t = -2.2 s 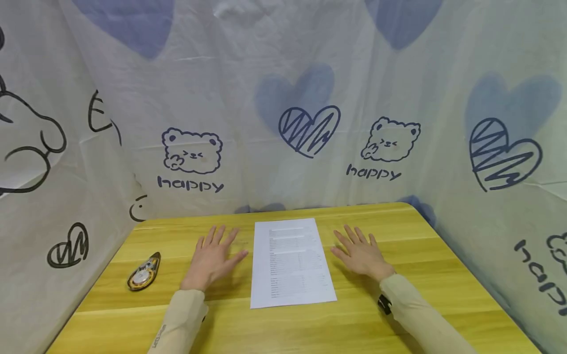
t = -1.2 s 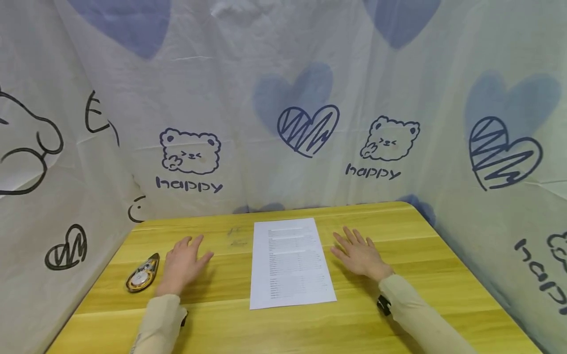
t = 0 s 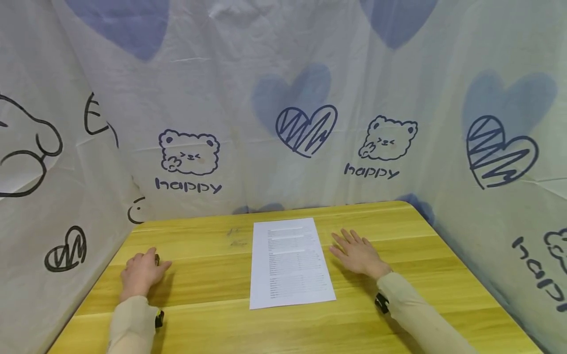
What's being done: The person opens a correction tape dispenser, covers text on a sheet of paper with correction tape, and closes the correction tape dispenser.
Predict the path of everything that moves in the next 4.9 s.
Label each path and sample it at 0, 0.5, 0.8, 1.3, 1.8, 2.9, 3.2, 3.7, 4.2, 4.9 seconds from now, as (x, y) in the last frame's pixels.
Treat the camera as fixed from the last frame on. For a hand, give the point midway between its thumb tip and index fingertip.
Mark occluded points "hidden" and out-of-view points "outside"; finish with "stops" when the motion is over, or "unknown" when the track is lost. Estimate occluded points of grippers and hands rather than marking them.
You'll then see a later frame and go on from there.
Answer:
correction tape dispenser: (144, 272) (147, 268) (146, 268) (148, 268) (152, 262) (190, 255) (205, 253) (230, 253) (253, 255) (281, 252)
small dark dispenser cap: (157, 259) (154, 260) (154, 259) (156, 259) (153, 255) (182, 237) (197, 233) (218, 232) (240, 238) (262, 245)
left hand: (168, 250) (155, 259) (153, 261) (156, 264) (160, 254) (193, 231) (203, 225) (227, 228) (245, 231) (270, 241)

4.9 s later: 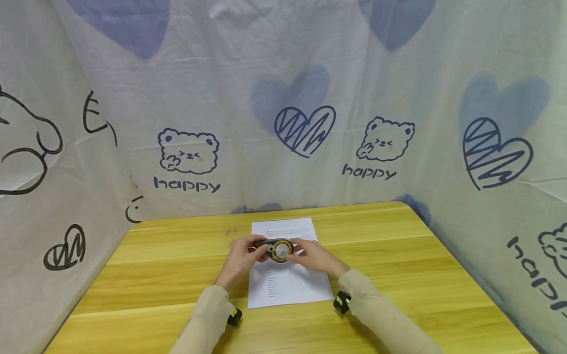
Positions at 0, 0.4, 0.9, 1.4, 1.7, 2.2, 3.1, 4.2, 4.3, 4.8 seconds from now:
correction tape dispenser: (278, 250) (287, 245) (289, 244) (290, 242) (291, 241) (299, 241) (299, 243) (295, 251) (295, 252) (294, 256)
small dark dispenser cap: (260, 244) (266, 244) (266, 246) (268, 244) (263, 241) (253, 241) (250, 253) hidden hidden hidden
left hand: (268, 240) (273, 239) (275, 243) (274, 240) (271, 237) (266, 239) (259, 252) (225, 257) (225, 257) (229, 250)
right hand: (284, 246) (283, 237) (283, 239) (285, 237) (287, 235) (294, 233) (294, 243) (289, 253) (289, 254) (289, 258)

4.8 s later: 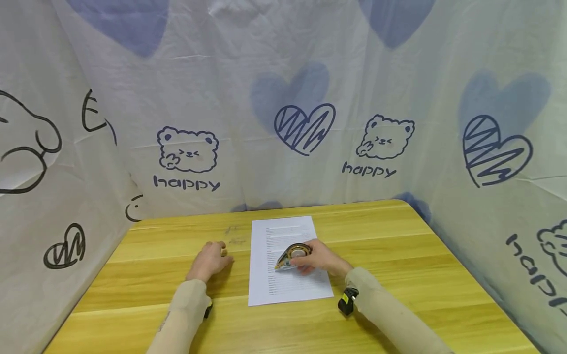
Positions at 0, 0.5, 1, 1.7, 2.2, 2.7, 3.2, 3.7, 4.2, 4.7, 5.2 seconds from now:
left hand: (230, 248) (248, 248) (266, 259) (271, 266) (271, 267) unknown

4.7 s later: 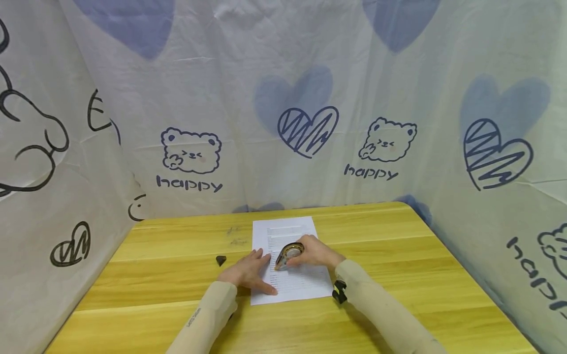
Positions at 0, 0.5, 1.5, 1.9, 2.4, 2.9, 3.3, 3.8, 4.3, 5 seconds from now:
correction tape dispenser: (290, 254) (292, 254) (295, 253) (298, 253) (299, 252) (299, 253) (300, 253) (302, 253) stops
right hand: (288, 257) (290, 258) (293, 257) (296, 257) (297, 258) (297, 258) (298, 258) (301, 257) stops

